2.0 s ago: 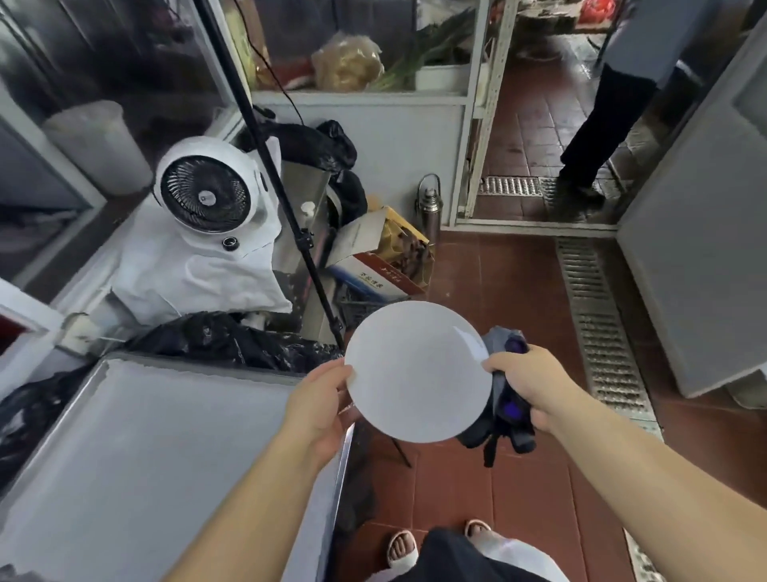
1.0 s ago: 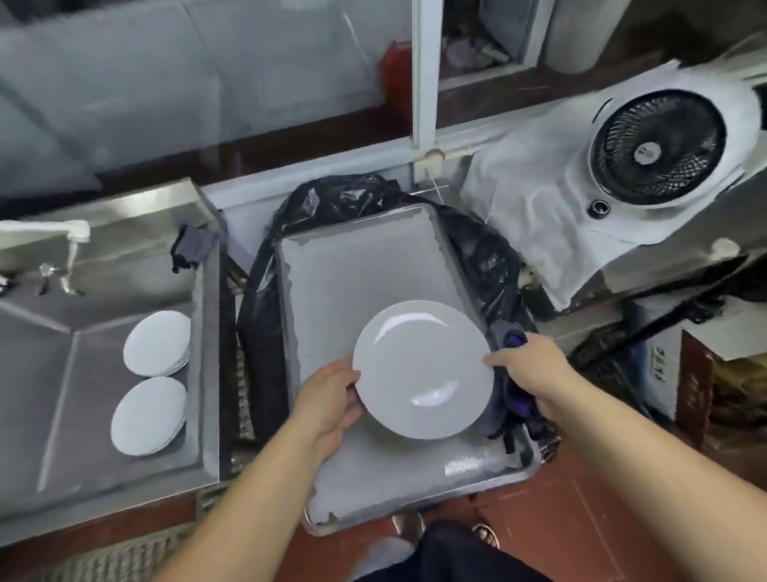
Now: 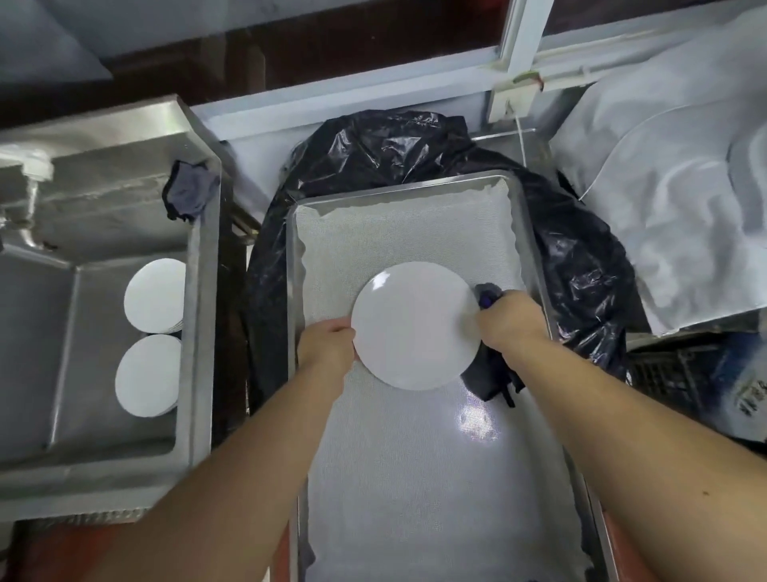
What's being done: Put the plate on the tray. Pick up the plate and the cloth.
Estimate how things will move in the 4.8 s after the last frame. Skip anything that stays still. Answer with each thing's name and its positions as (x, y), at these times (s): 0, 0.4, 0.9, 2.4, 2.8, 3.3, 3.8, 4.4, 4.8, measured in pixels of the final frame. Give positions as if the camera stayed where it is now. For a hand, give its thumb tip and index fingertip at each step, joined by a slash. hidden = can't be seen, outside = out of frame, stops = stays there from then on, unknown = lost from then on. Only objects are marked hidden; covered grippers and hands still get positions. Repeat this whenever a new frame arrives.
dark gray and purple cloth: (490, 354) (498, 357) (528, 426) outside outside outside outside (87, 405) (147, 386)
left hand: (350, 335)/(360, 321) (355, 336)/(358, 319) (350, 401)/(353, 371) outside outside outside outside (0, 405)/(13, 404) (76, 395)/(85, 397)
right hand: (489, 313)/(489, 315) (488, 311)/(497, 319) (525, 388)/(532, 387) outside outside outside outside (86, 381)/(99, 375) (153, 368)/(157, 366)

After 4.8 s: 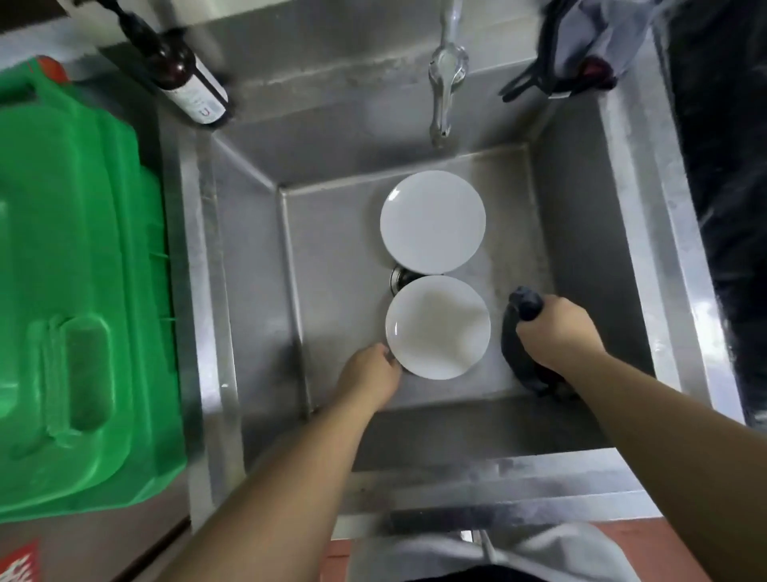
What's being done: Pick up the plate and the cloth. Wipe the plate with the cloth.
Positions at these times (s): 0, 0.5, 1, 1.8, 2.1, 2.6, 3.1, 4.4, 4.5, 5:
white round plate: (437, 326) (438, 325) (438, 326) (408, 335) (401, 334) (653, 217) hidden hidden hidden hidden
dark gray and purple cloth: (525, 346) (521, 337) (525, 346) (519, 367) (518, 350) hidden hidden hidden hidden hidden
left hand: (391, 359)/(390, 360) (392, 334)/(393, 340) (391, 340)/(396, 338) (383, 365)/(385, 345) (366, 383)/(369, 351) unknown
right hand: (530, 322)/(530, 319) (531, 318)/(530, 318) (536, 329)/(534, 326) (525, 341)/(525, 336) (518, 328)/(512, 306) unknown

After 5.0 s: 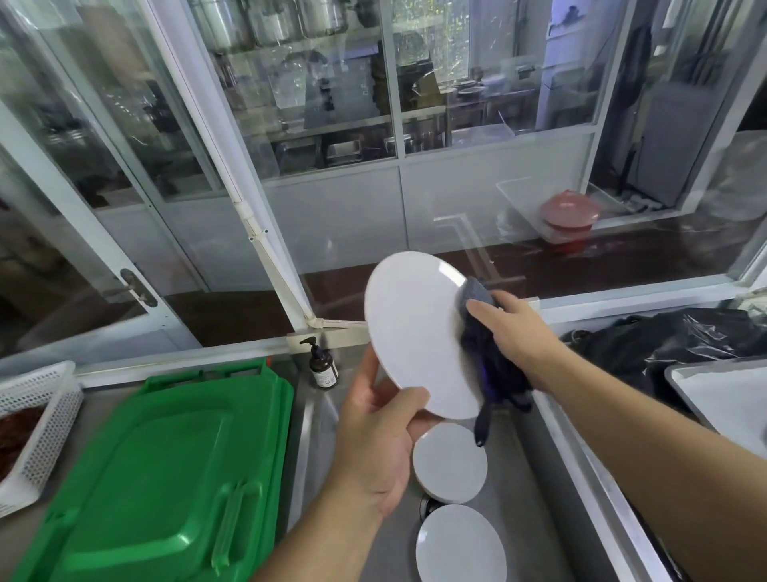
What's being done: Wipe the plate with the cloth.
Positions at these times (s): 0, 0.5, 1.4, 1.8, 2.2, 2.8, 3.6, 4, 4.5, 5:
white round plate: (430, 335) (433, 337) (434, 356) (434, 365) (438, 367) (447, 371) (448, 369) (447, 362) (445, 364) (440, 367)
dark gray and purple cloth: (489, 354) (487, 361) (488, 374) (491, 361) (482, 397) (506, 373) (501, 376) (482, 397) (498, 377) (490, 395)
left hand: (430, 400)/(415, 338) (424, 405)/(408, 340) (393, 365)/(397, 353) (379, 335)/(394, 344) (393, 368)/(409, 381) (405, 391)/(405, 351) (397, 395)/(413, 368) (443, 420)/(438, 373) (408, 393)/(420, 362) (408, 396)/(417, 368)
right hand: (470, 303)/(467, 308) (476, 317)/(472, 324) (482, 329)/(481, 330) (475, 316)/(473, 315) (488, 357)/(483, 357) (490, 325)/(489, 330) (482, 330)/(483, 337) (485, 359)/(482, 367) (484, 330)/(487, 340) (481, 350)/(478, 361)

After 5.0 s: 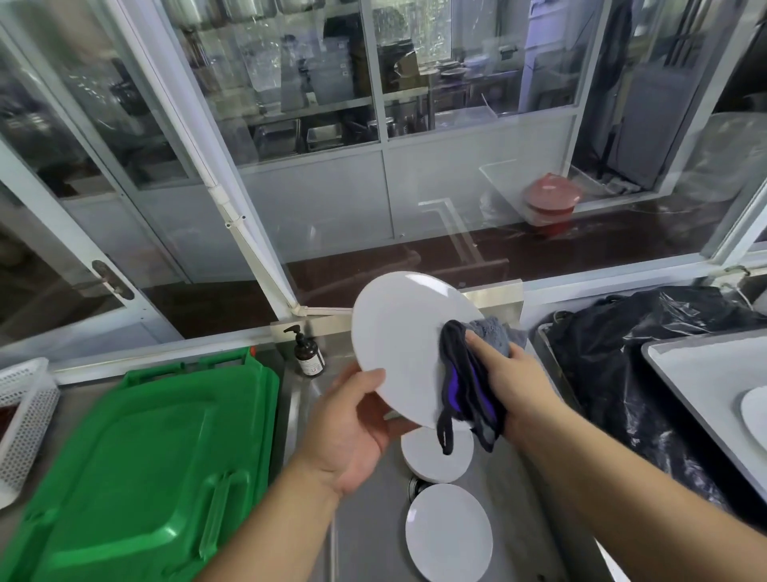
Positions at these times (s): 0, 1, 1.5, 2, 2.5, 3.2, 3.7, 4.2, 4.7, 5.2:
white round plate: (423, 349) (452, 370) (426, 345) (427, 357) (419, 379) (403, 382) (393, 374) (415, 382) (423, 377) (423, 338)
dark gray and purple cloth: (473, 376) (428, 327) (437, 347) (466, 358) (494, 413) (507, 384) (501, 396) (493, 386) (493, 388) (477, 371)
left hand: (391, 379)/(400, 351) (431, 397)/(437, 371) (446, 405)/(440, 354) (457, 418)/(442, 352) (348, 373)/(345, 367) (338, 377)/(343, 359) (331, 370)/(337, 356) (358, 383)/(369, 358) (372, 385)/(383, 366) (410, 375)/(411, 351)
right hand: (464, 331)/(462, 343) (404, 340)/(394, 288) (425, 322)/(429, 314) (419, 353)/(419, 347) (460, 352)/(440, 352) (548, 314)/(480, 331) (513, 349)/(473, 351) (479, 343)/(458, 344) (488, 342)/(461, 348) (484, 326)/(449, 332)

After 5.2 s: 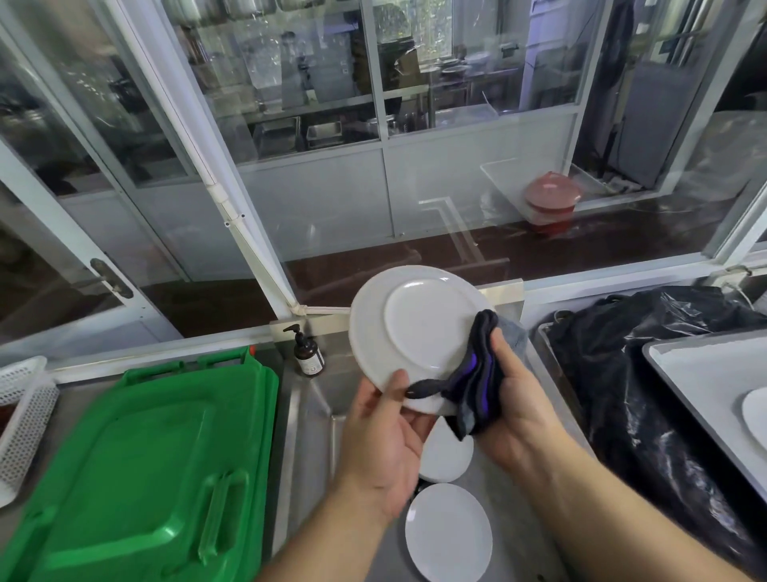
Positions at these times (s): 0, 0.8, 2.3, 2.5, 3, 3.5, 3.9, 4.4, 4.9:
white round plate: (423, 340) (417, 352) (436, 377) (432, 360) (431, 373) (439, 362) (433, 372) (430, 346) (446, 371)
dark gray and purple cloth: (478, 372) (484, 368) (505, 374) (496, 379) (503, 375) (484, 396) (499, 377) (487, 372) (444, 328)
left hand: (410, 377)/(412, 352) (384, 369)/(385, 340) (387, 386)/(399, 366) (406, 393)/(413, 364) (372, 370)/(388, 347) (431, 410)/(430, 379) (384, 385)/(398, 361) (409, 380)/(418, 352) (419, 394)/(432, 374)
right hand: (485, 327)/(450, 333) (482, 321)/(448, 332) (496, 328)/(477, 337) (506, 332)/(487, 349) (498, 322)/(480, 342) (508, 352)/(485, 375) (498, 326)/(482, 352) (480, 363)/(495, 332) (431, 335)/(427, 285)

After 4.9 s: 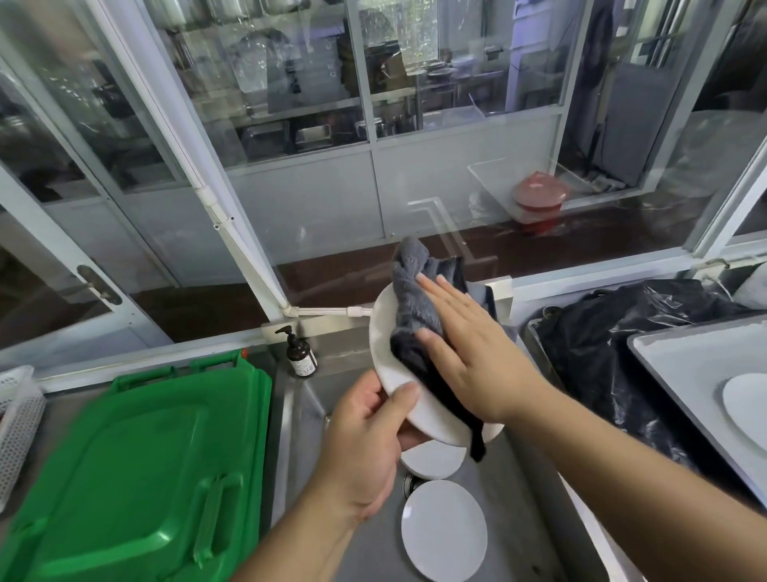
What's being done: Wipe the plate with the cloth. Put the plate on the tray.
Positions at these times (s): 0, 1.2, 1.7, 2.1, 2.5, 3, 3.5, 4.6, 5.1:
white round plate: (435, 364) (439, 358) (451, 352) (462, 370) (478, 431) (617, 545) outside hidden outside
dark gray and purple cloth: (431, 322) (465, 351) (485, 394) (521, 417) (558, 498) outside outside hidden outside
left hand: (409, 387)/(421, 367) (447, 407)/(455, 404) (438, 475)/(453, 449) (455, 431)/(448, 388) (399, 413)/(417, 412) (517, 478)/(542, 479) outside outside outside
right hand: (419, 329)/(414, 281) (470, 311)/(459, 305) (460, 352)/(460, 350) (501, 380)/(496, 375) (525, 444)/(517, 441) outside outside unknown

